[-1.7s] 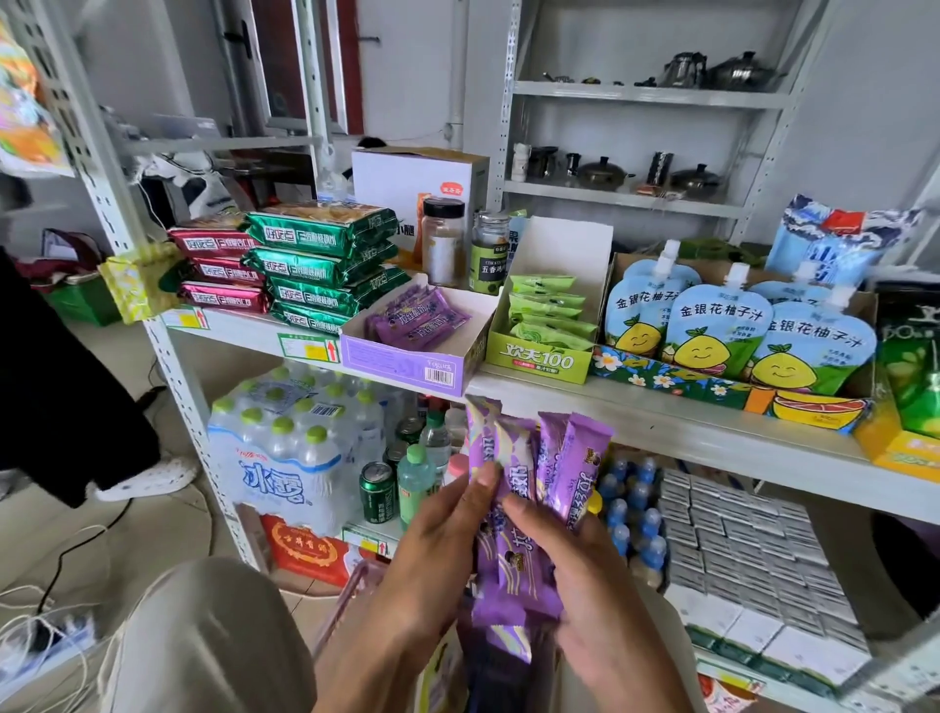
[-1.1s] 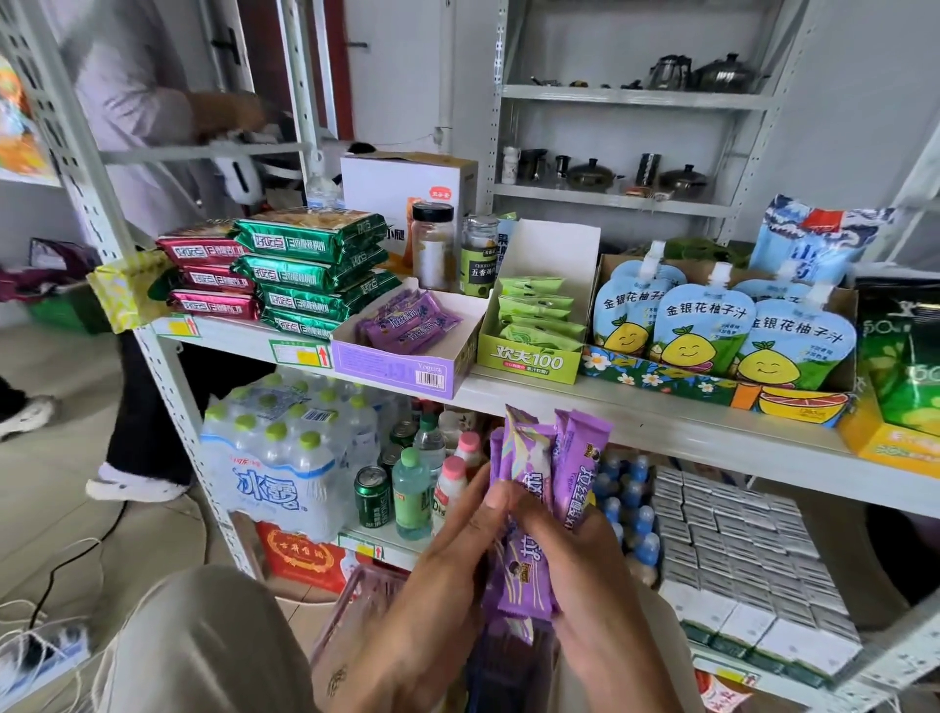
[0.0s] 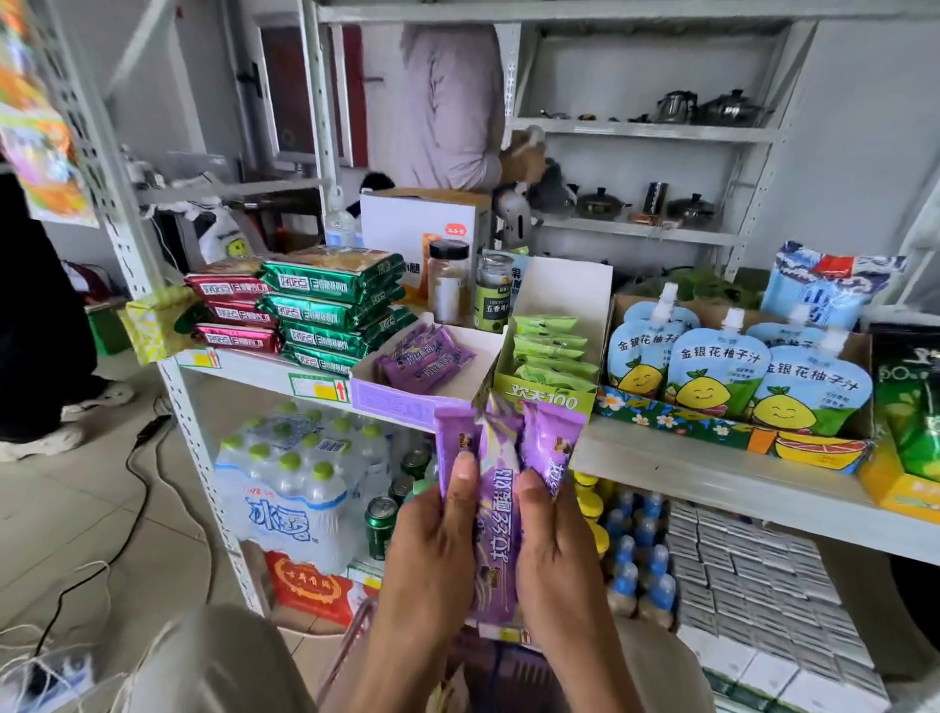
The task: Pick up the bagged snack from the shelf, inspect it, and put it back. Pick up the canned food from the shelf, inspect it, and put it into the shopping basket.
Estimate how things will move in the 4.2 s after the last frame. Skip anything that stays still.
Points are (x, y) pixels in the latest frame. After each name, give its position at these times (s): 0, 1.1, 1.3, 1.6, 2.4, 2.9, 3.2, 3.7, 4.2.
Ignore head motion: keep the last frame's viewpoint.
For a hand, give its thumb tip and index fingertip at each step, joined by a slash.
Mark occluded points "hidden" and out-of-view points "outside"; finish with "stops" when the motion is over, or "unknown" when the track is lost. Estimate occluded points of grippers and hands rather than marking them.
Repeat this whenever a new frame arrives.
bunch of purple snack sachets: (502, 492) (450, 359) (456, 353) (453, 346) (446, 363) stops
clear jar with green label: (493, 291) (493, 291) (489, 296) (483, 271) (564, 448) (542, 469) (537, 476) (547, 482) (567, 497)
left hand: (475, 453)/(483, 531) (423, 341)/(444, 347) (430, 346)/(446, 348) (441, 343)/(456, 333) (511, 511)/(507, 464) (594, 488)/(529, 395) (490, 434)/(466, 466) (477, 520)/(487, 479) (546, 582)/(542, 519)
right hand: (532, 469)/(517, 433) (485, 260)/(491, 239) (477, 254)/(497, 241) (480, 247)/(497, 246) (685, 427)/(630, 420) (590, 476)/(570, 508) (634, 440)/(598, 492) (632, 475)/(624, 430) (622, 476)/(628, 420)

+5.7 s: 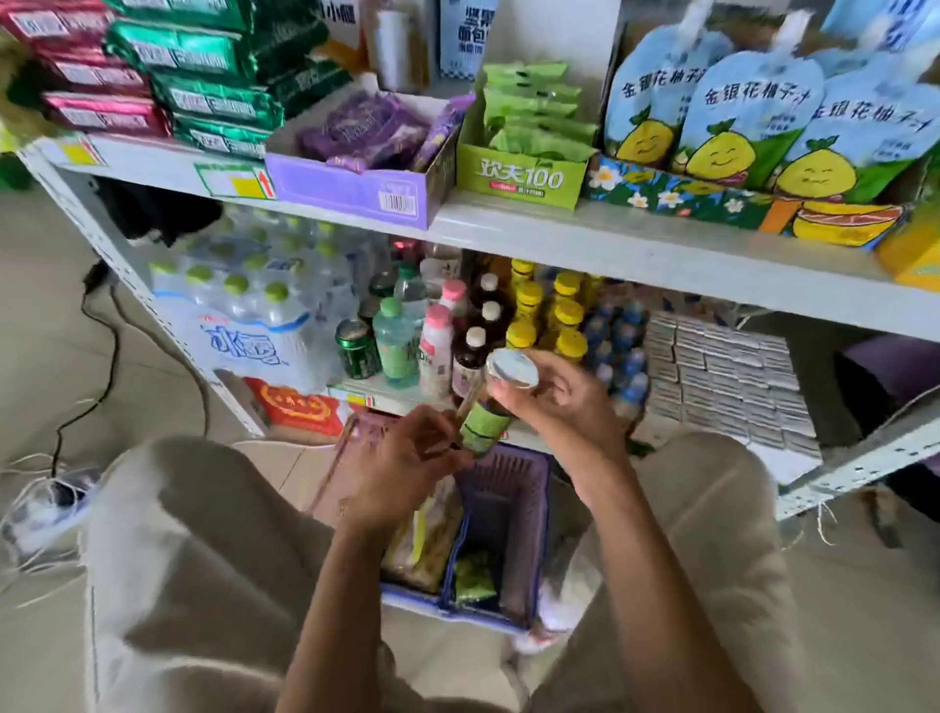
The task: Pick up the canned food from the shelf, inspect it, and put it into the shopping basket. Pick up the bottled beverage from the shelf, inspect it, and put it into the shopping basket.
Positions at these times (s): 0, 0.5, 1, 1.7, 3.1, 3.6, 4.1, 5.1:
clear jar with green label: (492, 403) (488, 514) (490, 502) hidden hidden hidden hidden hidden
black-lidded jar of beige grains: (397, 41) (397, 41) (397, 41) (397, 41) (491, 158) (494, 366) (499, 364) (493, 387)
left hand: (464, 465)/(444, 445) (471, 493)/(474, 487) (460, 495)/(465, 486) (345, 72)/(359, 25) (405, 173)/(371, 109) (419, 264)/(393, 335) (410, 335)/(442, 324) (496, 440)/(457, 341)
right hand: (492, 389)/(504, 366) (470, 517)/(495, 504) (496, 505)/(502, 491) (436, 53)/(417, 37) (534, 17)/outside (587, 334)/(536, 357) (586, 400)/(594, 300) (594, 360)/(563, 324)

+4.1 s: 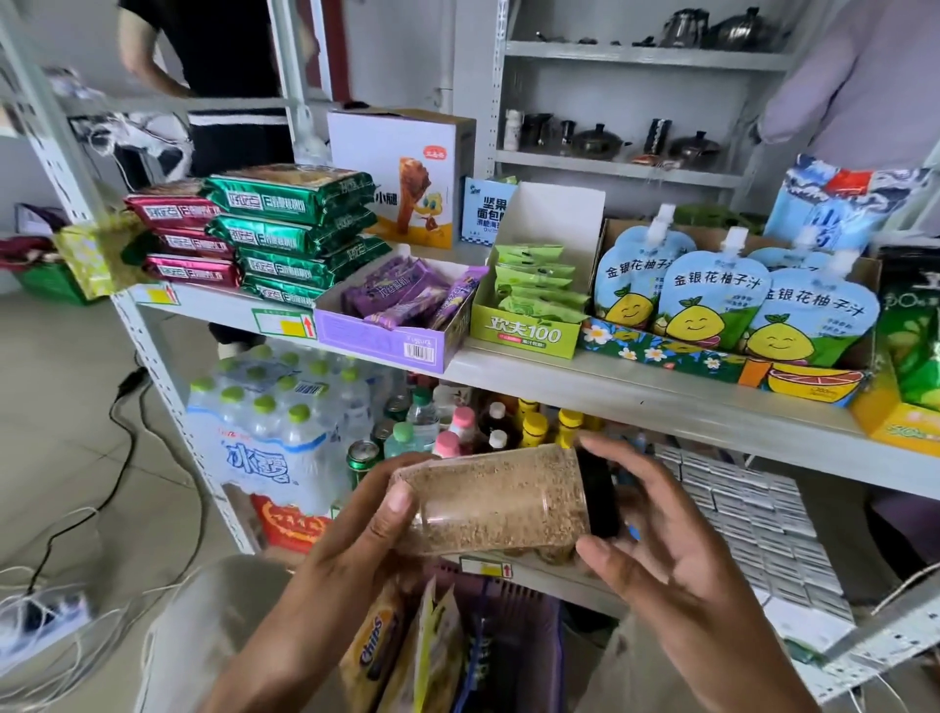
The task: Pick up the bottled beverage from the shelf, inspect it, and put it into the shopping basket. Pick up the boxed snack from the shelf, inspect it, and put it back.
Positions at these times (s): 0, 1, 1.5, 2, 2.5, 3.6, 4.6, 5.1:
black-lidded jar of beige grains: (502, 500) (494, 524) (515, 532) (509, 630) (501, 651) hidden hidden hidden
left hand: (421, 478)/(450, 467) (496, 584)/(463, 482) (507, 589)/(491, 502) (468, 617)/(477, 582) (455, 640)/(460, 613) (291, 321)/(297, 295) (232, 148)/(230, 193) (266, 166)/(223, 180)
right hand: (581, 549)/(583, 455) (585, 512)/(559, 471) (509, 528)/(528, 465) (494, 632)/(508, 581) (507, 651)/(513, 614) (315, 345)/(306, 317) (316, 164)/(353, 206) (327, 168)/(359, 205)

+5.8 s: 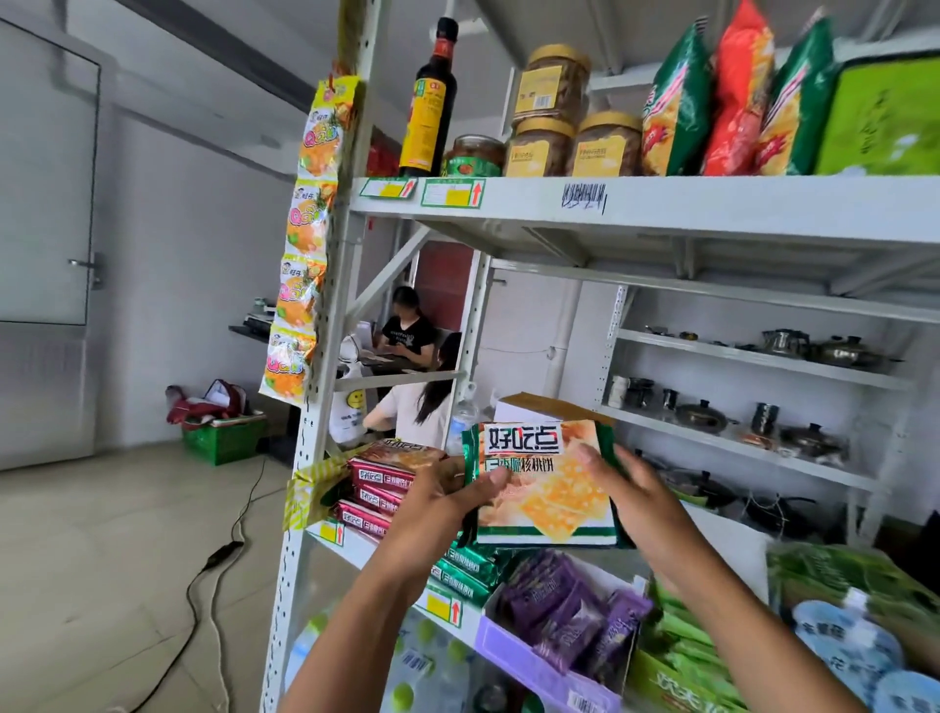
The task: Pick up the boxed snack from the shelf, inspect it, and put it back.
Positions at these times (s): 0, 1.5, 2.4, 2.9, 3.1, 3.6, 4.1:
green biscuit pack: (543, 482) (651, 496) (618, 546) (609, 597) (632, 616) stops
green biscuit pack: (477, 560) (477, 560) (502, 524) (489, 509) (499, 496) (566, 468) (546, 447)
left hand: (511, 469)/(489, 465) (617, 450)/(592, 442) (505, 501)/(476, 475) (512, 536)/(436, 478) (523, 524)/(447, 471) (544, 464)/(503, 422) (511, 469)/(522, 443)
right hand: (576, 445)/(566, 447) (571, 498)/(551, 499) (629, 506)/(653, 516) (634, 561)/(639, 562) (578, 509)/(580, 528) (580, 470)/(588, 447) (548, 474)/(546, 406)

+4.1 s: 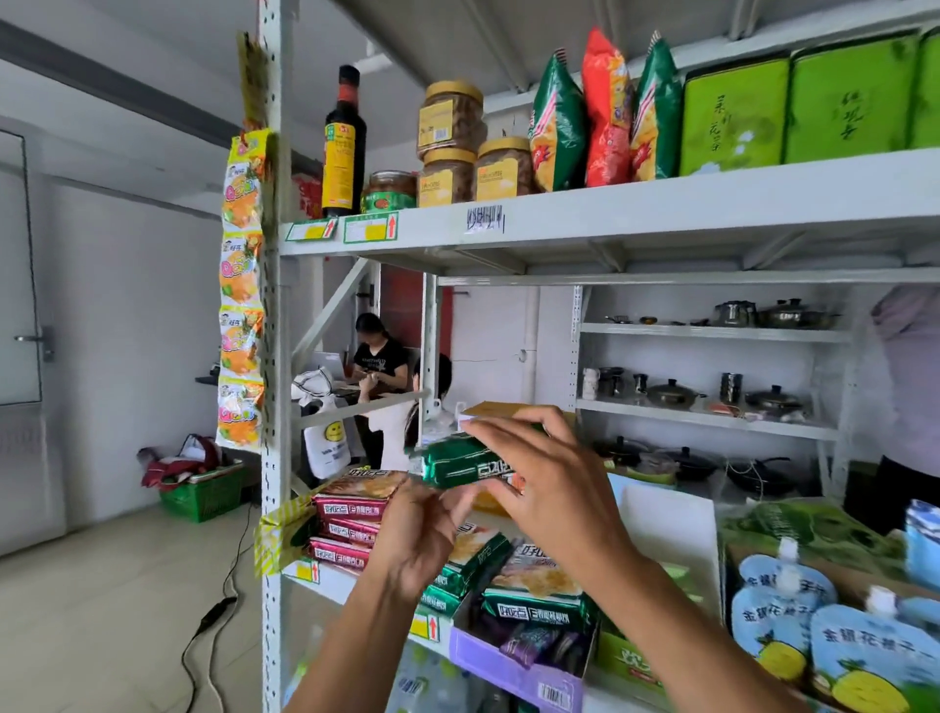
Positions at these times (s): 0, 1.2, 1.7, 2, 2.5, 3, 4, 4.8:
green biscuit pack: (477, 456) (530, 467) (545, 549) (544, 560) (556, 571) stops
green biscuit pack: (467, 556) (467, 556) (461, 554) (459, 551) (458, 531) (485, 452) (532, 474) (554, 470)
left hand: (457, 481)/(465, 455) (498, 418)/(484, 439) (452, 542)/(427, 539) (473, 549)/(411, 518) (459, 538)/(410, 499) (460, 448)/(434, 455) (522, 526)/(523, 509) (538, 468)/(516, 446)
right hand: (481, 481)/(468, 419) (558, 454)/(553, 452) (570, 513)/(570, 511) (570, 533)/(566, 543) (566, 543)/(537, 535) (558, 473)/(552, 499) (530, 448)/(539, 373) (560, 520)/(553, 483)

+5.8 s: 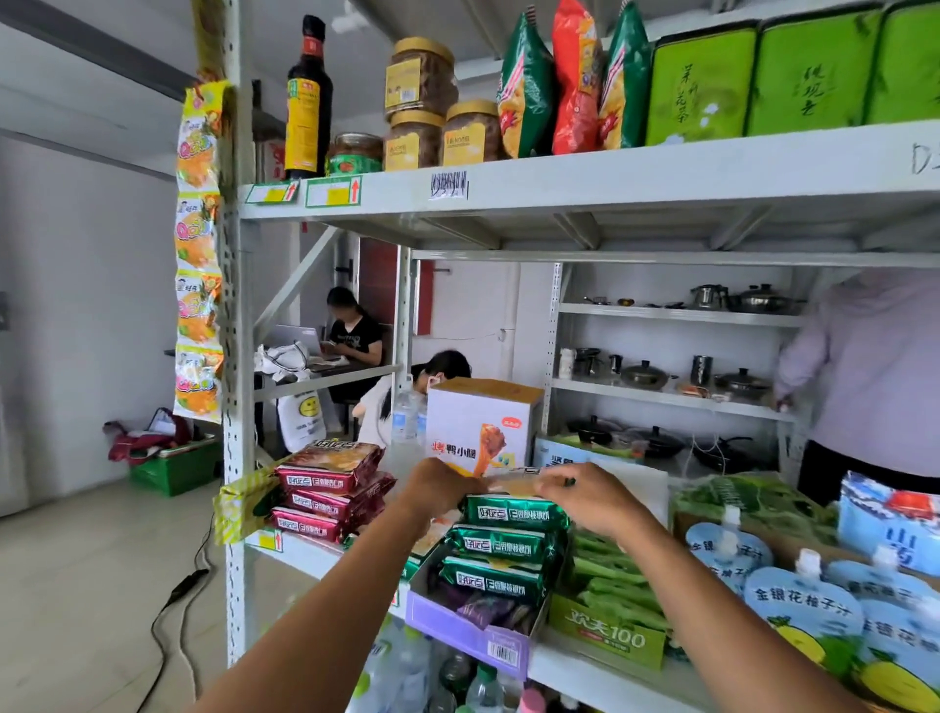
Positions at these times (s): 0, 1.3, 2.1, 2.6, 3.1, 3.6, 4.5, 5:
green biscuit pack: (426, 544) (428, 419) (493, 423) (495, 404) (543, 393) (524, 417) (495, 389) (515, 474)
left hand: (485, 479)/(468, 489) (418, 433)/(412, 434) (464, 446)/(451, 412) (490, 455)/(504, 428) (532, 413)/(533, 352) (488, 363)/(472, 401) (460, 395)/(464, 372) (499, 451)/(489, 495)
right hand: (534, 476)/(531, 474) (525, 471)/(521, 470) (529, 438)/(527, 399) (490, 440)/(512, 372) (544, 437)/(543, 408) (565, 405)/(541, 409) (536, 410)/(552, 375) (548, 449)/(574, 485)

